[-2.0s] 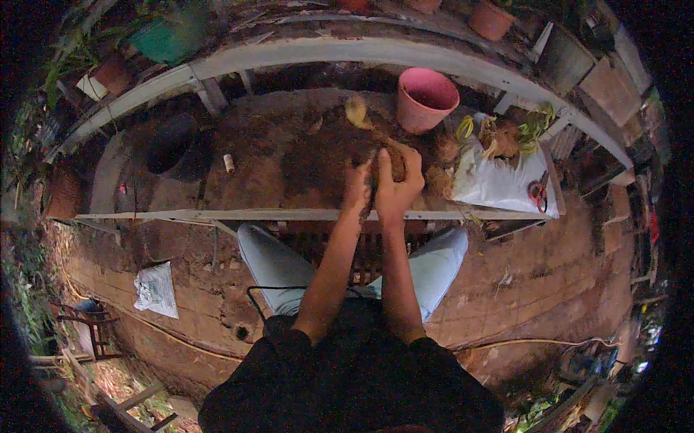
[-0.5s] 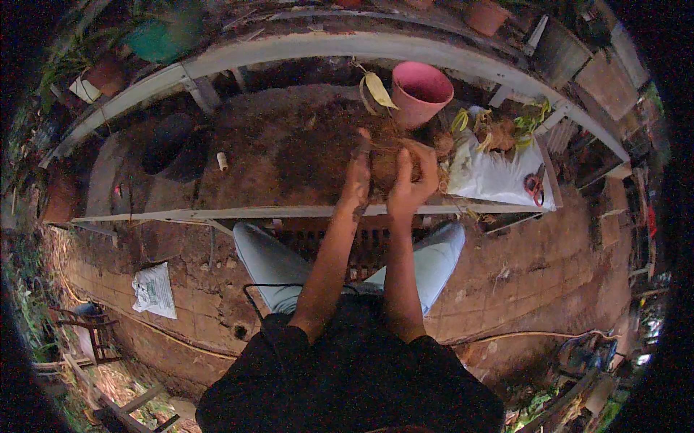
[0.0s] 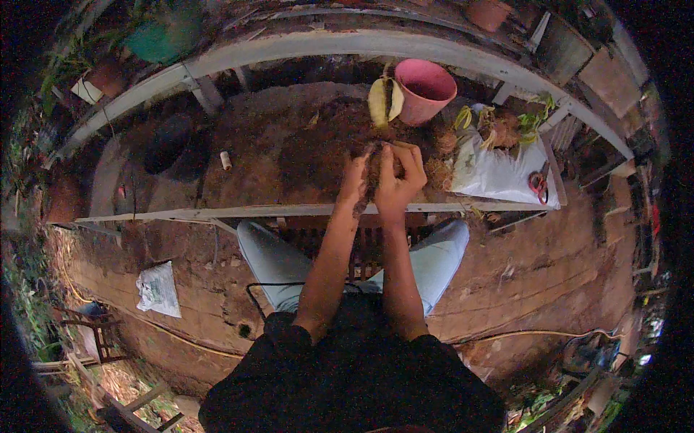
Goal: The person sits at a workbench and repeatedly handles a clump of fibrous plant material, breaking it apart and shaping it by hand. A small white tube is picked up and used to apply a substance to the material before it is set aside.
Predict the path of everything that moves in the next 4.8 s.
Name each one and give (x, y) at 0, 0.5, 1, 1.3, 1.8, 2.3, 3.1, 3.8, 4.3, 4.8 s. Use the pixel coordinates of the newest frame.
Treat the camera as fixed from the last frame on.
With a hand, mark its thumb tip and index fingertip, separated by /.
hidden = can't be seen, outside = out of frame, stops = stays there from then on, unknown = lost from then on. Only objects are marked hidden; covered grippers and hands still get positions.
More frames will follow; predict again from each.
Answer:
brown fiber ball with seedling: (378, 166) (374, 153) (381, 158) (379, 160) (373, 164) (365, 166) (368, 165) (369, 165) (369, 157) (366, 158)
left hand: (364, 145)/(370, 140) (354, 142)/(364, 132) (367, 139)/(373, 123) (354, 145)/(364, 132) (357, 145)/(366, 143) (346, 149)/(361, 142) (352, 145)/(367, 143) (352, 146)/(366, 140) (345, 144)/(361, 135) (352, 145)/(357, 137)
right hand: (386, 149)/(386, 144) (386, 147)/(398, 129) (381, 153)/(399, 126) (383, 150)/(391, 132) (384, 150)/(383, 142) (370, 149)/(373, 141) (379, 151)/(380, 146) (379, 153)/(380, 145) (373, 145)/(381, 134) (372, 147)/(377, 138)

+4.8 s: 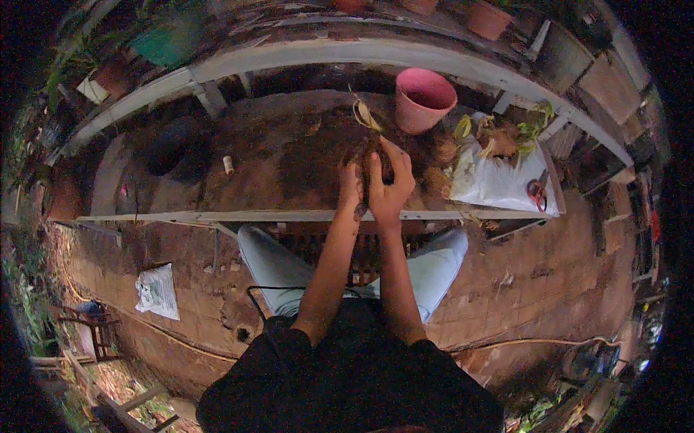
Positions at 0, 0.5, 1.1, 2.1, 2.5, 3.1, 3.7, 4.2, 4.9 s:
brown fiber ball with seedling: (370, 166) (353, 141) (354, 134) (377, 155) (380, 157) (381, 162) (385, 165) (377, 160) (376, 168)
left hand: (356, 153)/(362, 145) (331, 127)/(339, 119) (339, 128)/(341, 123) (356, 145)/(348, 133) (370, 141)/(370, 131) (368, 145)/(369, 138) (356, 151)/(371, 142) (353, 148)/(367, 144) (354, 146)/(373, 142)
right hand: (376, 155)/(381, 146) (367, 128)/(369, 128) (359, 128)/(365, 123) (396, 144)/(403, 121) (402, 147)/(393, 132) (405, 151)/(397, 135) (413, 147)/(393, 138) (384, 153)/(386, 145) (393, 152)/(392, 145)

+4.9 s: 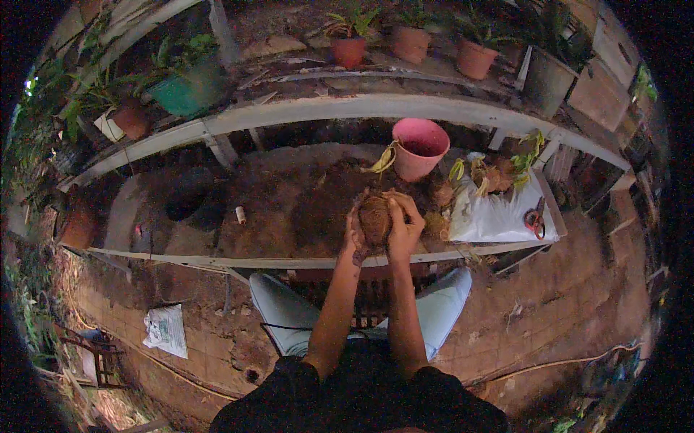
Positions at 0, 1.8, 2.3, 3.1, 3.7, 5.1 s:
brown fiber ball with seedling: (375, 218) (404, 215) (380, 216) (388, 212) (380, 210) (395, 216)
left hand: (355, 197)/(372, 193) (378, 208)/(380, 195) (379, 209)/(370, 195) (384, 201)/(382, 188) (367, 201)/(362, 192) (372, 207)/(371, 198)
right hand: (390, 202)/(388, 196) (432, 202)/(423, 202) (401, 199)/(397, 196) (407, 200)/(404, 195) (390, 199)/(390, 194) (414, 199)/(407, 197)

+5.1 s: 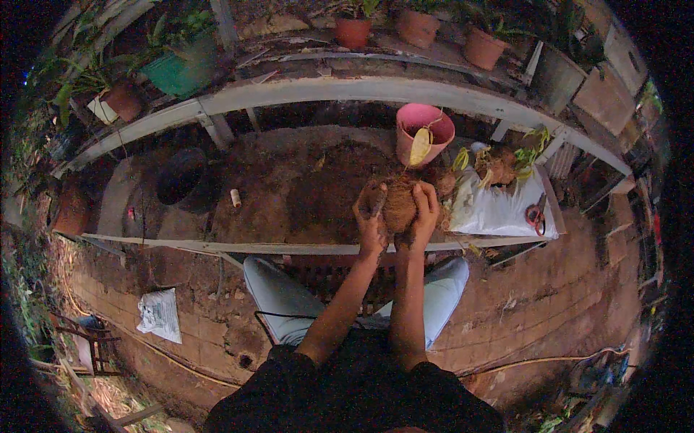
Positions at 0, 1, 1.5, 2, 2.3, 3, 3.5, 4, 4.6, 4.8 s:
brown fiber ball with seedling: (396, 204) (394, 208) (384, 203) (374, 195) (412, 205) (387, 204) (385, 203) (395, 213) (390, 207) (384, 200)
left hand: (372, 194)/(371, 184) (378, 197)/(385, 190) (386, 199)/(375, 182) (381, 189)/(365, 178) (403, 190)/(389, 161) (366, 198)/(381, 182) (384, 203)/(373, 180) (383, 212)/(373, 189) (371, 199)/(357, 178) (379, 198)/(352, 181)
right hand: (418, 187)/(410, 184) (415, 187)/(409, 183) (399, 191)/(397, 184) (392, 187)/(390, 177) (444, 192)/(428, 180) (426, 191)/(416, 180) (411, 196)/(410, 177) (415, 213)/(416, 202) (436, 204)/(409, 175) (407, 194)/(402, 179)

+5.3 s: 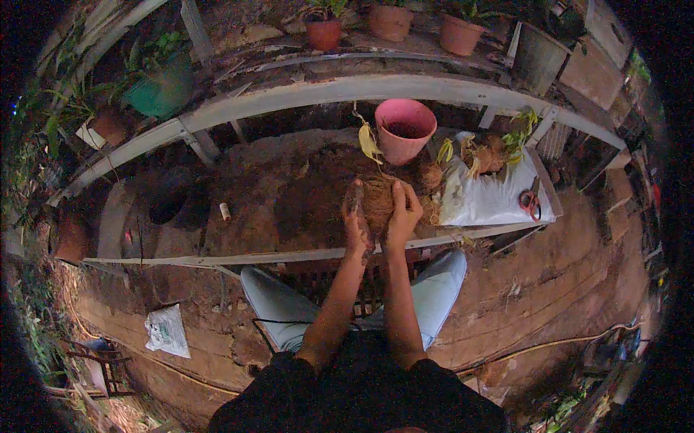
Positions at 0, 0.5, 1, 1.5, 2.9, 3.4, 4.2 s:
brown fiber ball with seedling: (376, 201) (383, 201) (365, 199) (378, 204) (385, 206) (387, 206) (406, 206)
left hand: (355, 194)/(357, 182) (350, 193)/(360, 174) (338, 193)/(350, 183) (367, 196)/(364, 184) (361, 204)/(363, 188) (360, 196)/(371, 186) (364, 201)/(372, 184)
right hand: (397, 185)/(391, 182) (411, 183)/(403, 179) (391, 185)/(378, 175) (392, 190)/(390, 185) (401, 187)/(399, 186) (407, 185)/(402, 184) (438, 191)/(428, 188)

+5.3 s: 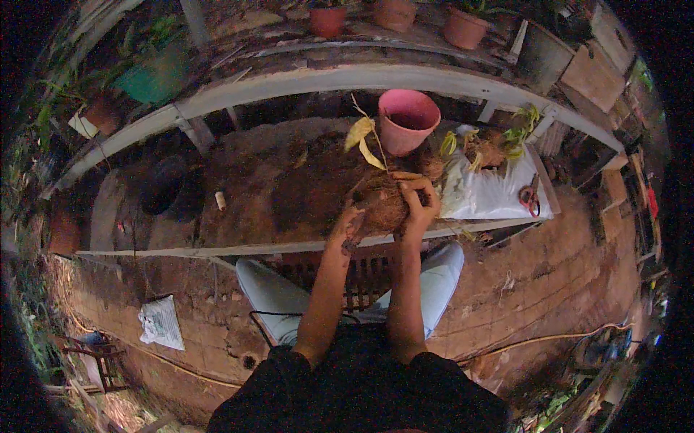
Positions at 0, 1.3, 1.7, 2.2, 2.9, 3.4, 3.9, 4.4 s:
brown fiber ball with seedling: (383, 202) (375, 185) (369, 185) (329, 164) (193, 178) (226, 183) (298, 181) (343, 203)
small white thread spool: (220, 200) (220, 200) (220, 200) (220, 200) (236, 177) (252, 157) (338, 145) (361, 169)
left hand: (367, 199)/(370, 181) (370, 186)/(351, 173) (364, 189)/(366, 182) (330, 166)/(324, 157) (172, 187)/(182, 171) (205, 189)/(218, 178) (280, 171)/(299, 162) (312, 191)/(330, 185)
right hand: (402, 185)/(404, 186) (398, 168)/(388, 164) (385, 167)/(381, 161) (349, 144)/(339, 138) (222, 199)/(229, 173) (267, 165)/(268, 151) (348, 158)/(362, 140) (369, 178)/(369, 155)

